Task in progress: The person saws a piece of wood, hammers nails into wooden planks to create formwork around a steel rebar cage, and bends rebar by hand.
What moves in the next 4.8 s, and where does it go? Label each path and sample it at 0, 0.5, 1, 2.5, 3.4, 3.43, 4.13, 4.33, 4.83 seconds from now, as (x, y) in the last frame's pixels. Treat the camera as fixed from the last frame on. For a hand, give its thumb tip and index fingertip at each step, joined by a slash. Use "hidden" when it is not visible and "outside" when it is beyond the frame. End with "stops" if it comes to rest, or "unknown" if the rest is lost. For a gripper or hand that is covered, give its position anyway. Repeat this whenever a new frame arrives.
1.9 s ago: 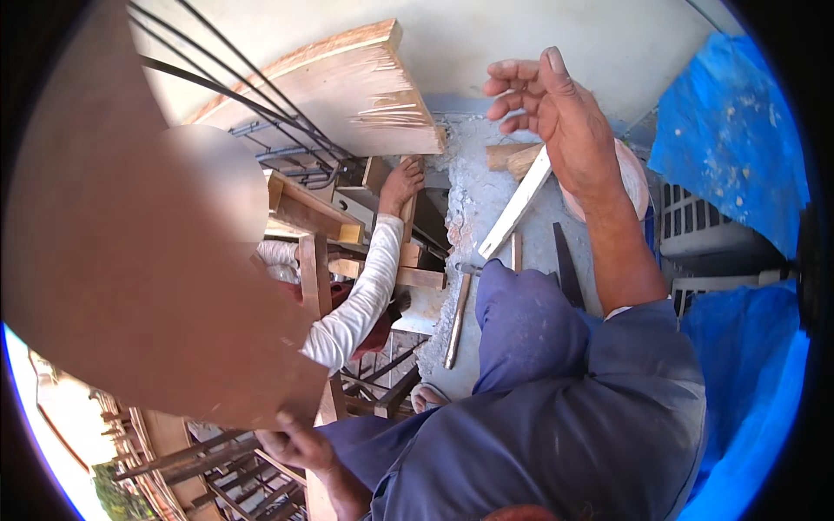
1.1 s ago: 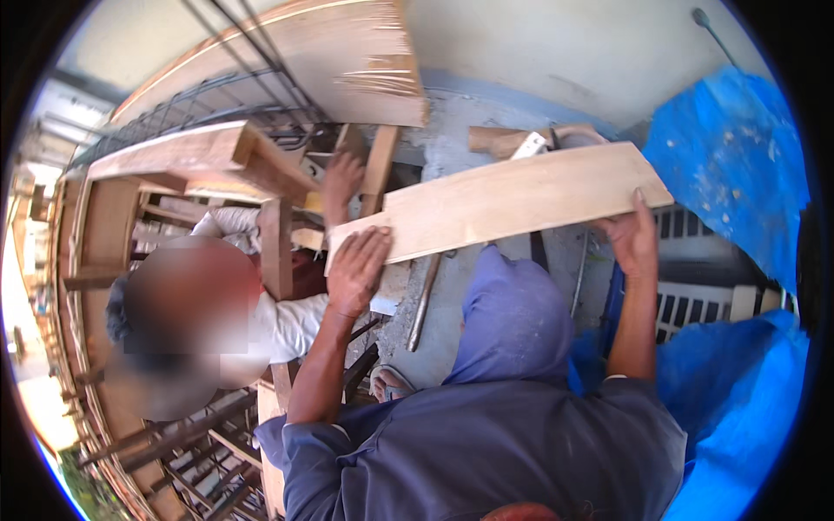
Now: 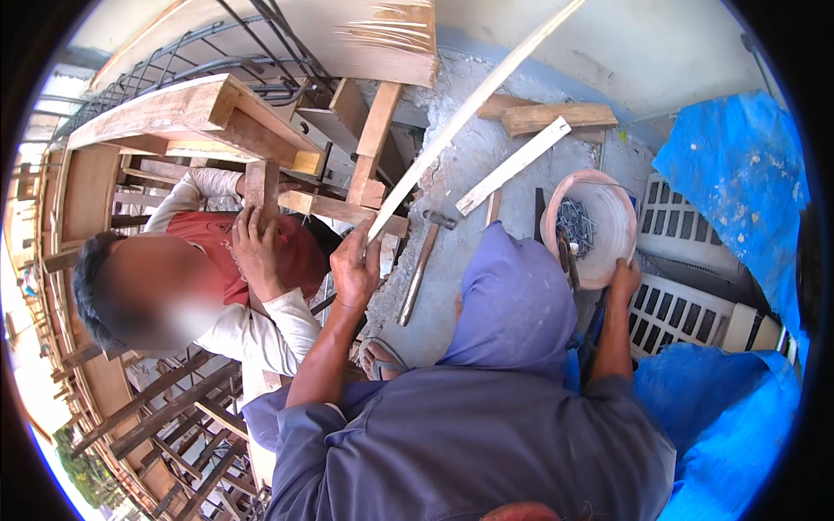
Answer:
notched plywood board: (463, 115) (497, 151) (565, 122) (473, 141) (436, 132) (434, 131) (424, 147) (420, 142) (415, 145)
left hand: (374, 241)/(369, 221) (370, 213)/(380, 190) (463, 204)/(435, 164) (418, 157)/(427, 155) (370, 150)/(375, 144) (369, 149)/(374, 144) (362, 160)/(367, 158) stops
right hand: (621, 257)/(627, 251) (585, 154)/(565, 139) (636, 161)/(633, 149) (514, 170)/(509, 160) (458, 152)/(456, 143) (457, 151)/(455, 142) (445, 173)/(440, 165) stops

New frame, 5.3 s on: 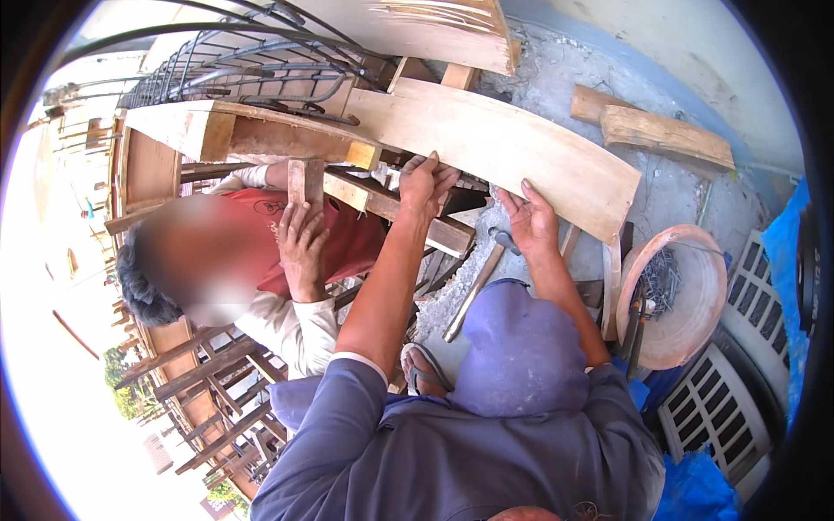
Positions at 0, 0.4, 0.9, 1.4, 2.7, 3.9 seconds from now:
left hand: (434, 151)/(436, 159) (460, 135)/(417, 108) (467, 131)/(417, 103) (473, 132)/(417, 100) (461, 163)/(424, 101) (464, 167)/(429, 103)
right hand: (525, 182)/(522, 171) (523, 182)/(520, 173) (528, 198)/(518, 199) (606, 197)/(638, 196) (609, 204)/(640, 197) (517, 154)/(507, 132)

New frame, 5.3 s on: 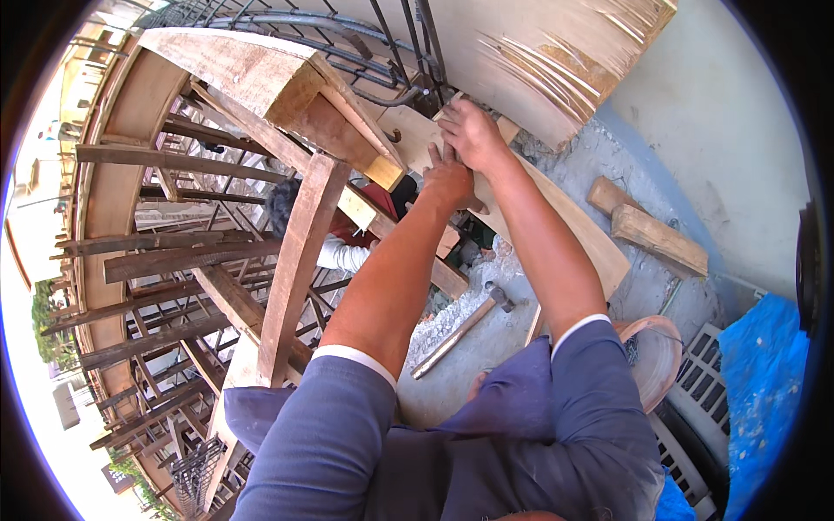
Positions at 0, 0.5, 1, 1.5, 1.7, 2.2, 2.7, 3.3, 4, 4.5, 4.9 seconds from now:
notched plywood board: (524, 195) (506, 189) (512, 193) (510, 190) (508, 190) (497, 194) (511, 204) (504, 197) (500, 192) (503, 193) (509, 197)
left hand: (478, 217)/(462, 147) (483, 214)/(463, 142) (482, 215)/(464, 142) (479, 214)/(460, 141) (479, 214)/(459, 140) (452, 182)/(452, 138) (455, 190)/(457, 141) (447, 177)/(453, 140) (448, 204)/(452, 142) (442, 200)/(453, 140) (446, 188)/(455, 138)
right hand: (454, 100)/(451, 103) (514, 189)/(520, 165) (533, 181)/(538, 164) (531, 172)/(535, 166) (532, 172)/(535, 165) (490, 176)/(490, 162) (497, 175)/(503, 152) (500, 162)/(505, 140) (498, 162)/(503, 144) (510, 171)/(520, 149) (536, 182)/(547, 170)

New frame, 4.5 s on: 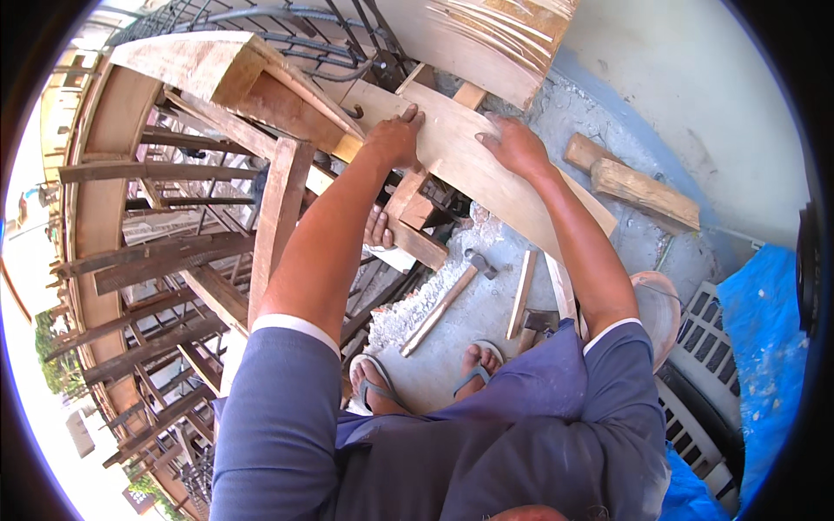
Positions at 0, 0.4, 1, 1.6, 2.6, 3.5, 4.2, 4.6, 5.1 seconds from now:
notched plywood board: (476, 159) (482, 162) (480, 166) (488, 172) (497, 167) (477, 158) (475, 155) (474, 157) (493, 174)
left hand: (414, 172)/(420, 112) (417, 159)/(422, 109) (475, 108)/(451, 88) (491, 106)/(456, 95) (486, 108)/(463, 90) (434, 178)/(411, 162) (435, 175)/(414, 164) (416, 177)/(393, 156) (440, 158)/(417, 127)
right hand: (480, 136)/(490, 114) (508, 144)/(519, 132) (513, 149)/(520, 145) (516, 152)/(521, 147) (526, 151)/(534, 144) (517, 151)/(526, 149) (519, 149)/(528, 145) (514, 149)/(524, 146) (513, 154)/(520, 142)

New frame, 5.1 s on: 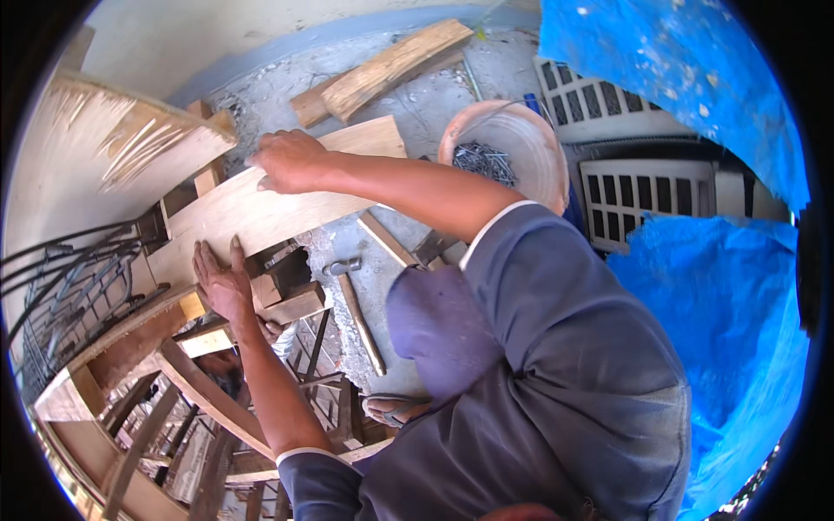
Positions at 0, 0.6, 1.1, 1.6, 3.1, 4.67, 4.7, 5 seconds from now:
wooden-handled hammer: (358, 317) (358, 317) (358, 317) (358, 317) (358, 317) (366, 310) (368, 306) (371, 291)
right hand: (262, 182)/(259, 166) (491, 158)/(482, 154) (488, 156)/(485, 155) (483, 162)/(487, 166) (219, 194)/(222, 187) (360, 329)/(384, 319) (360, 328)/(383, 318) (361, 309)/(370, 307)

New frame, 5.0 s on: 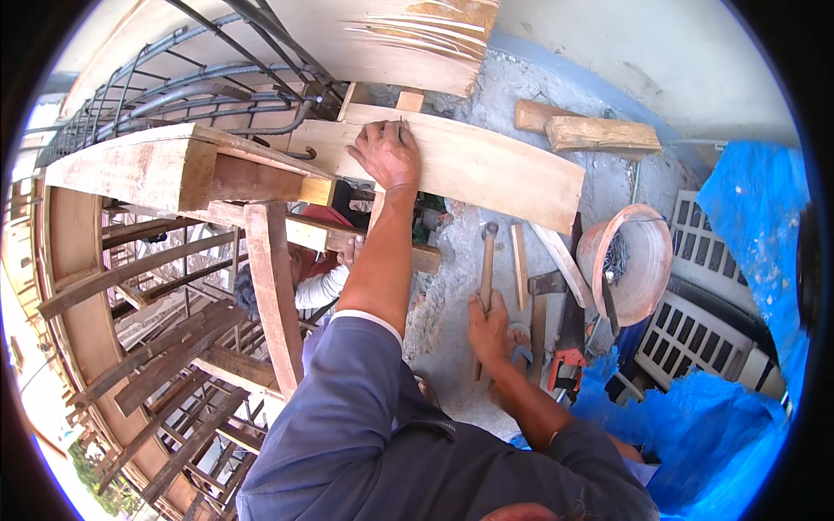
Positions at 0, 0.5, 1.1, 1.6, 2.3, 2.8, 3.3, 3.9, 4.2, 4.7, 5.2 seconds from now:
wooden-handled hammer: (486, 287) (440, 156) (441, 151) (448, 148) (442, 153) (432, 148) (504, 108) (438, 151) (440, 160) (455, 221) (505, 319)
left hand: (403, 125)/(396, 127) (406, 130)/(396, 126) (404, 131)/(396, 127) (381, 138)/(377, 118) stops
right hand: (473, 295)/(477, 298) (450, 186)/(467, 180) (450, 178)/(465, 178) (458, 189)/(474, 188) (452, 177)/(467, 177) (443, 180)/(459, 179) (472, 161)/(490, 163) (448, 184)/(464, 184) (450, 184)/(467, 181) (466, 250)/(480, 255) (519, 326)/(531, 323)

